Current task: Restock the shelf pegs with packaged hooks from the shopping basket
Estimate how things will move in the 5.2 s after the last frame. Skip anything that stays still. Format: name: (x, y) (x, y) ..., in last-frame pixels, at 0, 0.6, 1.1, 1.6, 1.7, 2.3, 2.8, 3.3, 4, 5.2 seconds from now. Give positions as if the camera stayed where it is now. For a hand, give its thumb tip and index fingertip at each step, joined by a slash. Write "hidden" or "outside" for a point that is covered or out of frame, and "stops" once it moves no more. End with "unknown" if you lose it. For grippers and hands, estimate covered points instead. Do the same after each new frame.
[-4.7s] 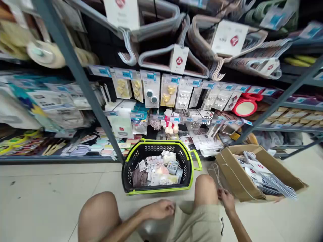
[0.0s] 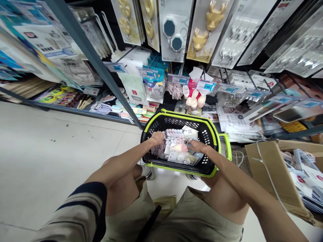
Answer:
pack of pink clips with white header card: (174, 136) (175, 136) (172, 135) (169, 135) (170, 134) (171, 135) (173, 134) (176, 134) (179, 130) (178, 131)
left hand: (163, 141)/(163, 138) (166, 139)/(167, 138) (174, 125)/(173, 124) (169, 116)/(167, 117) (170, 117)/(168, 117) (174, 120)/(171, 120) (174, 122)/(171, 122) (179, 127)/(177, 126) (167, 110)/(166, 109) (173, 114)/(173, 116)
right hand: (188, 147)/(188, 146) (188, 146)/(187, 141) (179, 142)/(181, 130) (179, 134)/(180, 131) (181, 132)/(181, 127) (183, 129)/(180, 130) (182, 131)/(181, 132) (183, 130)/(183, 131) (185, 128)/(185, 124) (190, 128)/(189, 123)

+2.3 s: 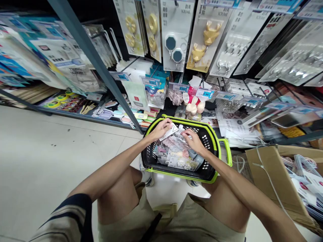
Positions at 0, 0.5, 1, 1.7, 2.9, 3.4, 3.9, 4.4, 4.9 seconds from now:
pack of pink clips with white header card: (172, 140) (174, 139) (176, 139) (179, 135) stops
left hand: (175, 125)/(171, 125) (174, 127)/(171, 127) (179, 132)/(178, 131) (168, 116)/(167, 115) (173, 120)/(173, 122) (172, 119)/(173, 120) (173, 119)/(172, 120) (172, 119)/(173, 121) (176, 120)/(176, 120)
right hand: (183, 134)/(181, 135) (182, 137)/(181, 137) (184, 136)/(183, 137) (186, 133)/(185, 129) (190, 134)/(189, 128) (187, 136)/(186, 132) (187, 136)/(185, 132) (186, 136)/(185, 133) (204, 126)/(204, 122)

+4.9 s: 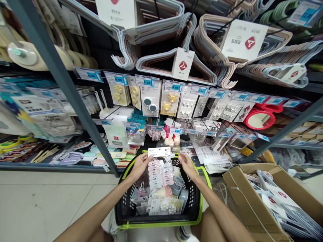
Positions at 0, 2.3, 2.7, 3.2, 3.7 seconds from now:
pack of pink clips with white header card: (160, 169) (181, 134) (184, 132) (182, 130) (182, 129)
left hand: (154, 156)/(154, 155) (182, 142)/(181, 133) (183, 140)/(184, 133) stops
right hand: (179, 157)/(180, 153) (187, 132)/(190, 126) (186, 133)/(191, 129) (184, 135)/(188, 133) (184, 134)/(184, 128)

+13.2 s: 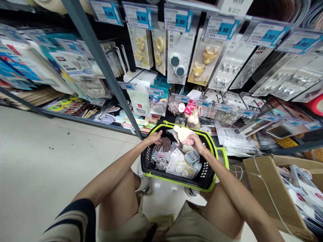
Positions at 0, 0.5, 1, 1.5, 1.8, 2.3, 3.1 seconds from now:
ice-cream-shaped pink and cream bath sponge: (180, 148) (180, 137) (180, 136) (175, 142) (167, 140) (178, 154) (180, 146)
left hand: (163, 131)/(163, 140) (168, 128)/(169, 134) (168, 130)/(172, 140) (166, 127)/(167, 129) (174, 133)/(174, 134) (183, 135)/(180, 137) (182, 139)/(187, 133)

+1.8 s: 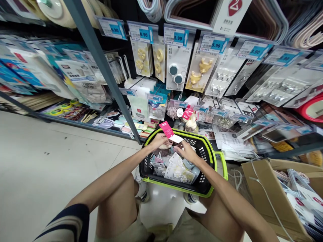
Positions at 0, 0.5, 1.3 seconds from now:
ice-cream-shaped pink and cream bath sponge: (166, 144) (176, 158) (178, 150)
left hand: (173, 137)/(173, 138) (182, 139)/(179, 141) (181, 143)/(185, 137)
right hand: (175, 148)/(175, 144) (181, 140)/(182, 140) (183, 143)/(180, 145)

